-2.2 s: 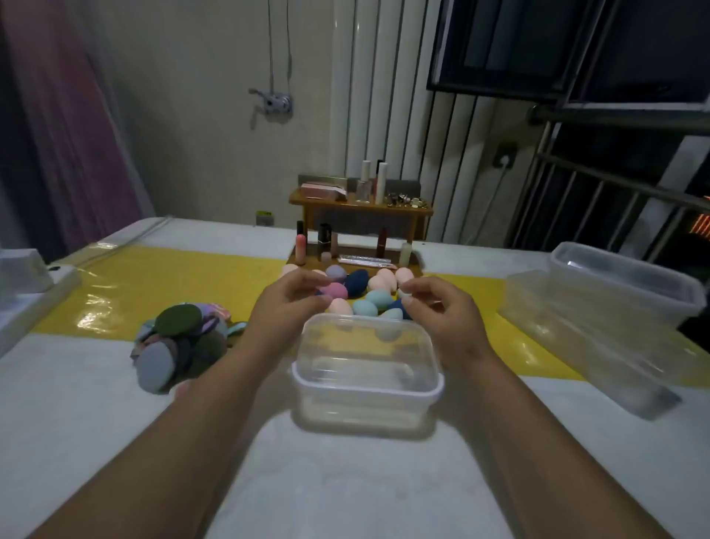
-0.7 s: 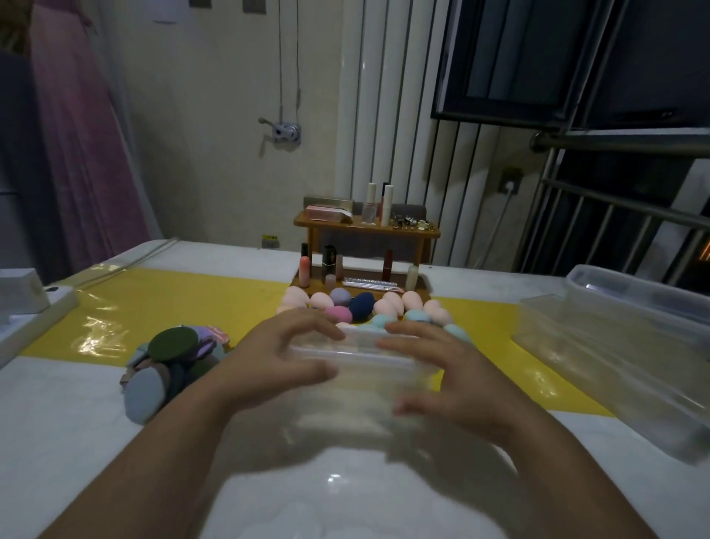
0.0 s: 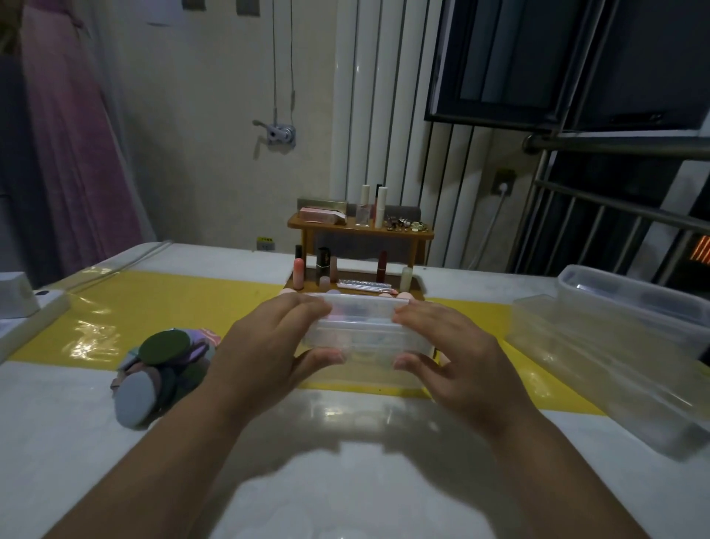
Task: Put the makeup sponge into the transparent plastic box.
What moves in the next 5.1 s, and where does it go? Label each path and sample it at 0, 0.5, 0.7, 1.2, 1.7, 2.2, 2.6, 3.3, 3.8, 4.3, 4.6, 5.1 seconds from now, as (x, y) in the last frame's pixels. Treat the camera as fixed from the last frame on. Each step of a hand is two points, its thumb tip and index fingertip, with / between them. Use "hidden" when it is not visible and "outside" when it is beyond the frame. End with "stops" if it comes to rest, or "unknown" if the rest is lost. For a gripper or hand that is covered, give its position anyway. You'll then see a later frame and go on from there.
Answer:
transparent plastic box with hinged lid: (364, 347) (359, 362) (362, 379) (364, 385) (363, 382) (359, 384) (359, 386) (358, 389) stops
pale pink makeup sponge: hidden hidden hidden hidden hidden hidden hidden (451, 359) (450, 363) (378, 316) (319, 362) (313, 369)
left hand: (347, 342)/(324, 308) (331, 322)/(320, 314) (335, 338)/(331, 307) (293, 338)/(310, 340) (319, 341)/(330, 310) (294, 349)/(318, 306) (292, 339)/(312, 301) (290, 337)/(310, 300) (288, 336)/(310, 299) (288, 339)/(310, 300) (291, 345)/(309, 296) (289, 346)/(309, 297)
right hand: (394, 354)/(393, 313) (400, 335)/(402, 328) (404, 335)/(404, 327) (417, 320)/(437, 317) (416, 332)/(419, 317) (404, 347)/(407, 311) (408, 350)/(407, 315) (459, 352)/(454, 326) (448, 352)/(449, 344) (375, 317)/(377, 310) (321, 356)/(333, 350) (319, 360)/(325, 368)

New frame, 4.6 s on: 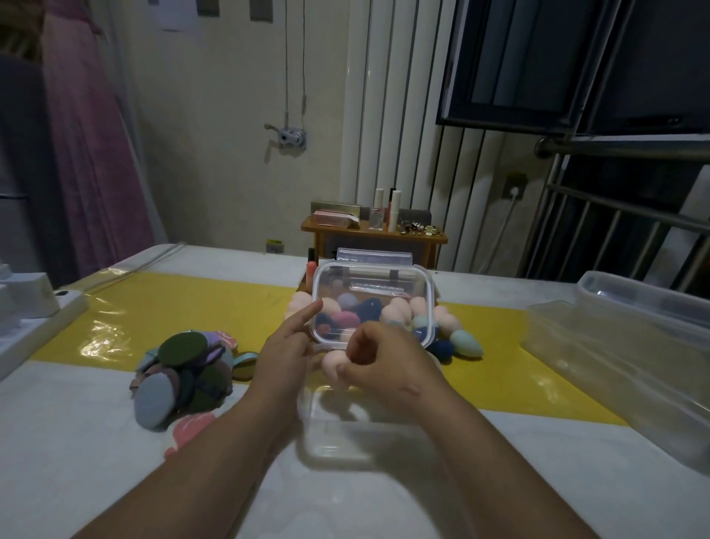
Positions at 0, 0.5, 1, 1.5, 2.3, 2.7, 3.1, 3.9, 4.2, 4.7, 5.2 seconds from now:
pale pink makeup sponge: (336, 367) (329, 374) (325, 378) stops
mint green makeup sponge: (466, 343) (466, 343) (466, 343) (466, 343) (459, 341) (467, 345) (464, 313) (357, 372) (354, 379) stops
right hand: (338, 361)/(350, 355) (335, 365)/(342, 373) (333, 386)/(330, 375) (354, 381)/(333, 385) (462, 350)/(459, 320) (470, 354)/(475, 332) (464, 306)/(473, 297) (358, 359)/(370, 360) (355, 363)/(364, 367) (358, 377)/(354, 360) (366, 336)/(373, 346)

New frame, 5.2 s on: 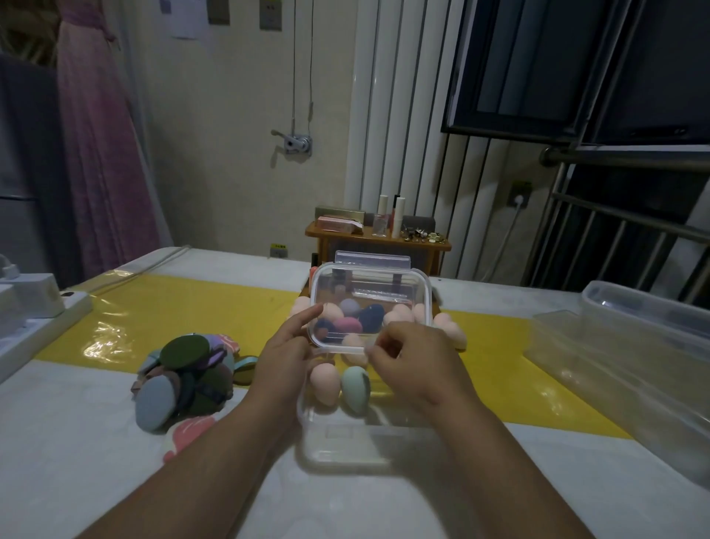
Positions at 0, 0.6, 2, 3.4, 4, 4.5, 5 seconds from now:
small navy makeup sponge: (446, 361) (445, 362) (423, 329) (378, 387) stops
right hand: (369, 342)/(376, 352) (457, 360)/(445, 352) (423, 337)/(425, 325) (383, 379)/(379, 373) (390, 364)/(378, 351) (443, 349)/(429, 338) (411, 364)/(406, 367)

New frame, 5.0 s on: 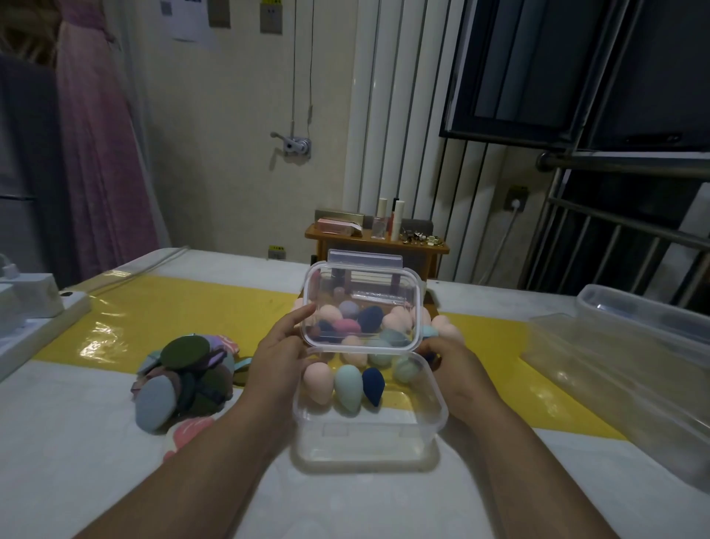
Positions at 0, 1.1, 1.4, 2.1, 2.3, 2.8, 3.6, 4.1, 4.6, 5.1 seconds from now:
mint green makeup sponge: (406, 368) (424, 332) (405, 363) (399, 385) stops
large navy makeup sponge: (431, 348) (431, 348) (431, 348) hidden hidden hidden (428, 357) (442, 345) (408, 318) (330, 375)
right hand: (409, 365)/(405, 368) (419, 333)/(421, 321) (401, 359)/(406, 346) (392, 376)/(402, 367) (395, 370)/(394, 364) (403, 355)/(398, 355) (409, 364)/(415, 329) (440, 356)/(439, 334) (403, 322)/(411, 301) (333, 381)/(344, 356)

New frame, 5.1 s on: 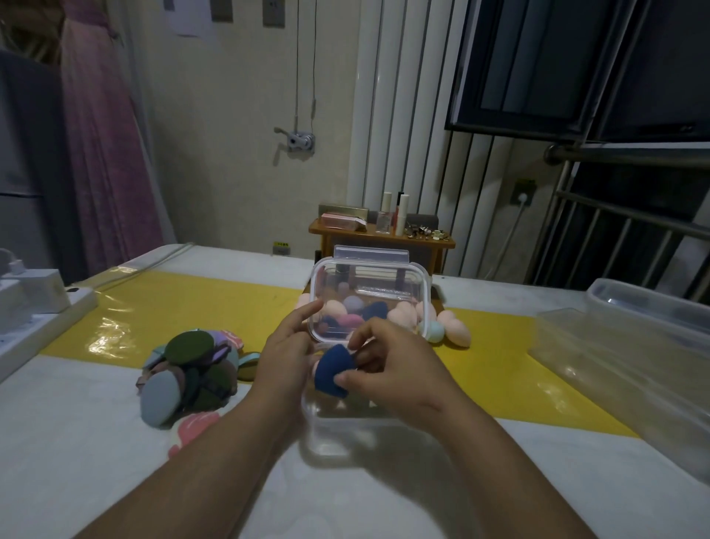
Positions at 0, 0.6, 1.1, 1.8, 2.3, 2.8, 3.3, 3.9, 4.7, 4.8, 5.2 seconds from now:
large navy makeup sponge: (334, 370) (325, 396) stops
pale pink makeup sponge: (457, 332) (457, 332) (457, 332) (456, 333) (456, 333) (455, 339) (457, 339) (375, 346) (355, 389) stops
right hand: (338, 376)/(348, 351) (327, 397)/(339, 381) (338, 387)/(331, 388) (396, 328)/(394, 330) (452, 350)/(448, 329) (459, 358)/(463, 320) (458, 335)/(468, 329) (378, 334)/(387, 319) (362, 383)/(357, 380) (361, 385)/(360, 378) (364, 384)/(366, 376)

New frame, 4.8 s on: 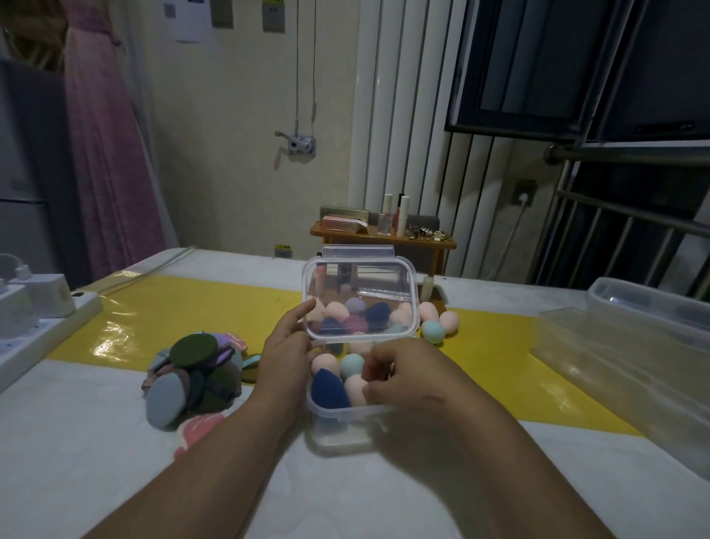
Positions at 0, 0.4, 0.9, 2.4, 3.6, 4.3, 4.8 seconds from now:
mint green makeup sponge: (433, 331) (433, 331) hidden (427, 333) (389, 374) (379, 387) (382, 385)
right hand: (364, 385)/(363, 379) (367, 385)/(368, 376) (384, 342)/(380, 344) (430, 354)/(426, 320) (394, 364)/(383, 355) (383, 379)/(366, 361) (385, 374)/(375, 356)

